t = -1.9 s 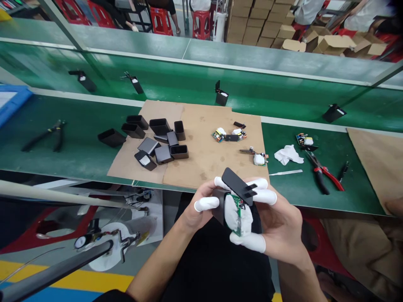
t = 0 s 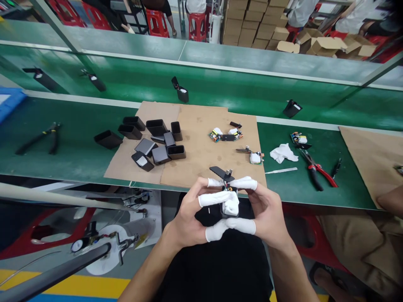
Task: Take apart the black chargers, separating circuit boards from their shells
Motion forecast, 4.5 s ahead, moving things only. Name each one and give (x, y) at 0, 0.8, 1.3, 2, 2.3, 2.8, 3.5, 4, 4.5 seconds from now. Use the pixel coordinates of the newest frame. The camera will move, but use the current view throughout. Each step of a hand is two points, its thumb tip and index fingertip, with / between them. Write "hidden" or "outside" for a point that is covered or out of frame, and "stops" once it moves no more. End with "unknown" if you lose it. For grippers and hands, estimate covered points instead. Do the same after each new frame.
black charger with circuit board and open lid: (229, 200) (215, 182) (217, 184) (222, 191) (222, 191) (218, 171) (221, 166) stops
left hand: (226, 225)/(228, 197) (202, 179)/(214, 172) (205, 180)/(215, 172) (218, 205)/(209, 186) (218, 202)/(212, 184) (211, 185)/(220, 173) (189, 164)/(185, 159) stops
right hand: (224, 226)/(232, 186) (227, 202)/(232, 176) (227, 198)/(231, 175) (233, 196)/(231, 175) (233, 195)/(230, 177) (215, 184)/(222, 165) (223, 181)/(224, 169) (222, 180)/(221, 169) (223, 180)/(219, 169)

